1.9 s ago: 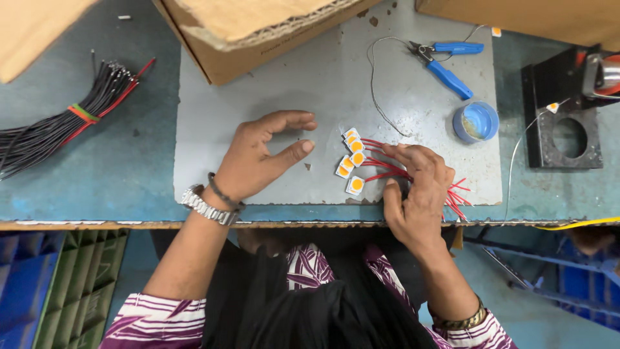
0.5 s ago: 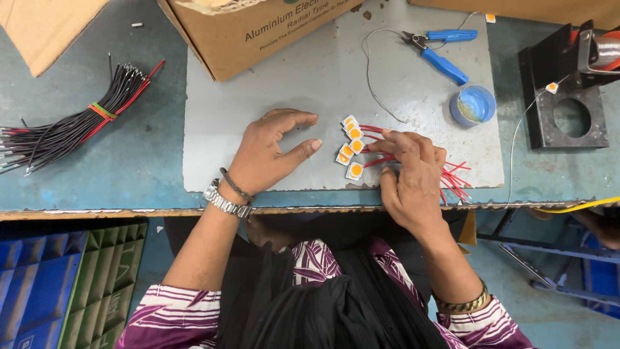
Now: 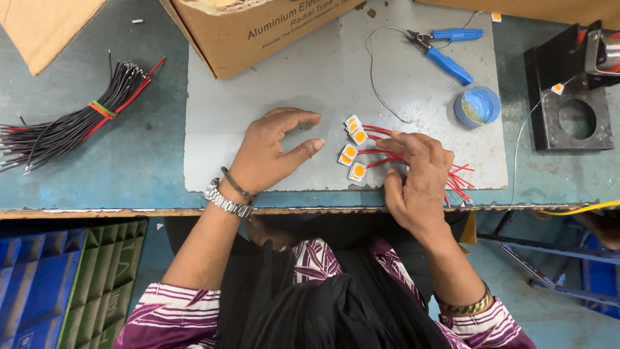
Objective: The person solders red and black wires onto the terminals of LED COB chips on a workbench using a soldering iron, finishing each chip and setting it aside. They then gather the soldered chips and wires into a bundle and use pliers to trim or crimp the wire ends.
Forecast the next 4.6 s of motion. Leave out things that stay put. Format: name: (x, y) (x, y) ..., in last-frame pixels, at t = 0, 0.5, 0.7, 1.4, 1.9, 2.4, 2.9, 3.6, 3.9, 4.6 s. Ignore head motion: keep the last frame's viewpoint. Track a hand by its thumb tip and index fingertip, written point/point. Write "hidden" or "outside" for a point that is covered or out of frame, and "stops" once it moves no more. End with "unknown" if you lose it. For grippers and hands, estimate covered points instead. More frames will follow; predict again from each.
rubber-banded bundle of red and black wires: (85, 118) (85, 118) (85, 118) (85, 118) (85, 118) (85, 118) (117, 102) (271, 235) (280, 238) (280, 246)
left hand: (321, 146)/(316, 119) (319, 144)/(315, 119) (320, 144)/(315, 119) (308, 156)/(303, 134) (277, 183)/(273, 158) (288, 190)/(282, 164) (157, 108)/(126, 76) (237, 206)/(255, 190) (244, 208)/(283, 207) (274, 226)/(276, 204)
right hand: (395, 172)/(395, 132) (390, 172)/(387, 137) (390, 171)/(389, 135) (395, 251)/(378, 242) (354, 300)/(351, 281) (445, 322)/(410, 278) (392, 263)/(362, 243) (272, 205)/(268, 190) (274, 218)/(274, 204) (287, 216)/(278, 218)

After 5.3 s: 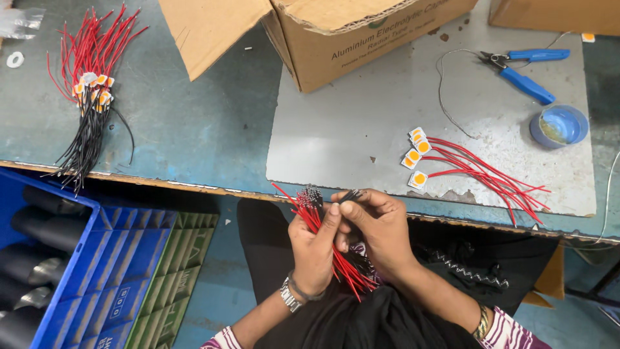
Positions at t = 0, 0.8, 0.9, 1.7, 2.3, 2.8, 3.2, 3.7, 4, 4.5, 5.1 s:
left hand: (332, 206)/(339, 216) (331, 209)/(336, 220) (330, 208)/(335, 220) (336, 209)/(344, 218) (336, 208)/(344, 219) (344, 212)/(348, 219) (342, 210)/(348, 223) (344, 207)/(351, 221) (350, 211)/(352, 212) (351, 209)/(354, 215) (354, 217)/(357, 225)
right hand: (344, 204)/(335, 201) (353, 203)/(336, 204) (352, 201)/(334, 206) (357, 201)/(351, 206) (360, 207)/(369, 207) (355, 204)/(352, 202) (357, 203)/(350, 204) (359, 207)/(367, 209) (361, 205)/(357, 192) (364, 201)/(361, 199) (381, 202)/(374, 210)

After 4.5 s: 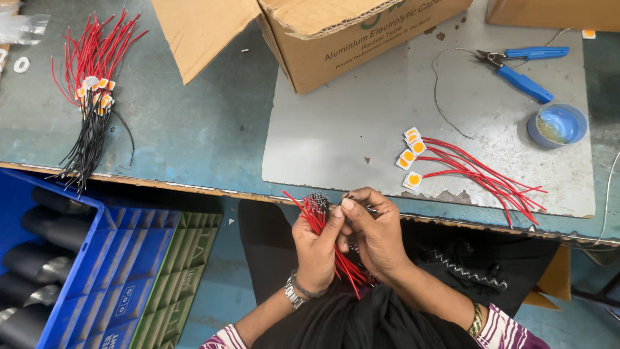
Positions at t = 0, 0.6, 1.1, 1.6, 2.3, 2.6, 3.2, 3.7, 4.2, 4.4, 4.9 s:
rubber-banded bundle of red and black wires: (333, 242) (332, 247) (330, 246) (329, 240) (365, 200) (237, 123) (225, 138) stops
small bunch of black wires: hidden (356, 219) (350, 215) (347, 212) (521, 151) (572, 167) (447, 313) (356, 225) (358, 264) (358, 254) (354, 239)
left hand: (338, 211)/(341, 217) (340, 219)/(344, 227) (331, 214)/(336, 224) (339, 219)/(338, 218) (376, 253)/(374, 236) (269, 165)/(251, 142) (423, 333)/(468, 344) (349, 256)/(344, 241) (342, 280)/(353, 273) (339, 268)/(351, 273) (345, 253)/(357, 245)
right hand: (350, 203)/(348, 201) (367, 204)/(360, 212) (363, 210)/(349, 213) (353, 218)/(351, 212) (610, 123)/(602, 128) outside (483, 321)/(476, 285) (370, 216)/(383, 153) (368, 258)/(378, 208) (360, 261)/(355, 244) (356, 242)/(354, 239)

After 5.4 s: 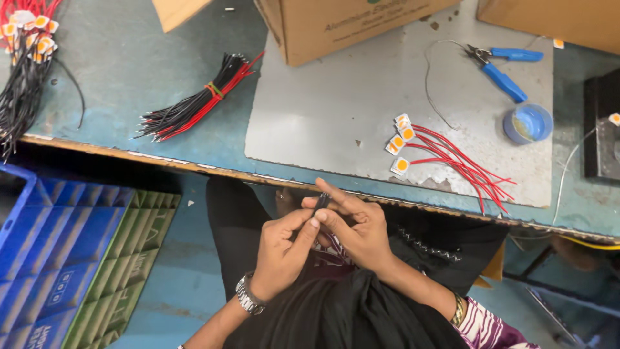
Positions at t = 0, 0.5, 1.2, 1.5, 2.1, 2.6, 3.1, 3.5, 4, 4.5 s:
small bunch of black wires: (319, 207) (327, 198) (288, 223) (282, 252) (268, 262) (294, 231) (322, 184) (320, 180) (326, 178) (326, 180)
left hand: (316, 221)/(327, 213) (322, 211)/(332, 210) (286, 236)/(292, 231) (279, 263)/(280, 258) (269, 276)/(271, 271) (296, 246)/(297, 241) (272, 241)/(271, 215) (314, 201)/(317, 187) (322, 193)/(328, 201) (321, 192)/(336, 192)
right hand: (322, 215)/(320, 181) (328, 202)/(328, 170) (289, 227)/(274, 213) (280, 256)/(265, 248) (266, 269)/(253, 264) (291, 236)/(279, 230) (318, 186)/(306, 186) (319, 183)/(306, 185) (326, 178)/(309, 176) (328, 182)/(327, 155)

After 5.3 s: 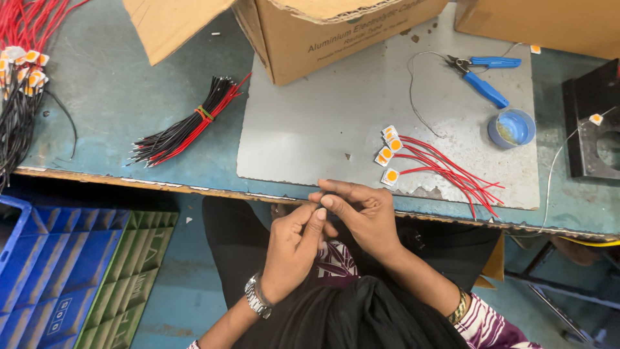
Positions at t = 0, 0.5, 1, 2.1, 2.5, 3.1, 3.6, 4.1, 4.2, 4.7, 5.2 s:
small bunch of black wires: (320, 207) (315, 208) (315, 217) (320, 220) (321, 218) (322, 220) stops
blue-handled cutting pliers: (481, 75) (481, 75) (495, 68) (393, 235) (389, 236) (368, 239) stops
left hand: (323, 211)/(329, 227) (314, 215)/(323, 219) (313, 226)/(321, 225) (330, 220)/(335, 217) (332, 218)/(335, 216) (333, 221)/(334, 218) (335, 223)/(335, 224) stops
right hand: (328, 199)/(322, 183) (398, 144)/(406, 128) (488, 91)/(491, 46) (375, 255)/(371, 220) (373, 257)/(368, 222) (367, 254)/(346, 234) (370, 252)/(349, 237) (369, 252)/(349, 238) stops

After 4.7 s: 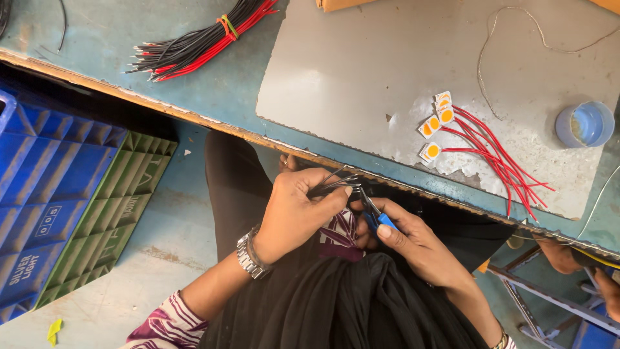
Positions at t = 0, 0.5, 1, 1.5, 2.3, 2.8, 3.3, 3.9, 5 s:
left hand: (344, 192)/(342, 191) (344, 191)/(342, 192) (345, 193)/(343, 194) (345, 193)/(342, 195) (338, 196)/(336, 197) (338, 198)/(335, 202) (339, 199)/(334, 203) (342, 189)/(339, 183) (342, 193)/(338, 186)

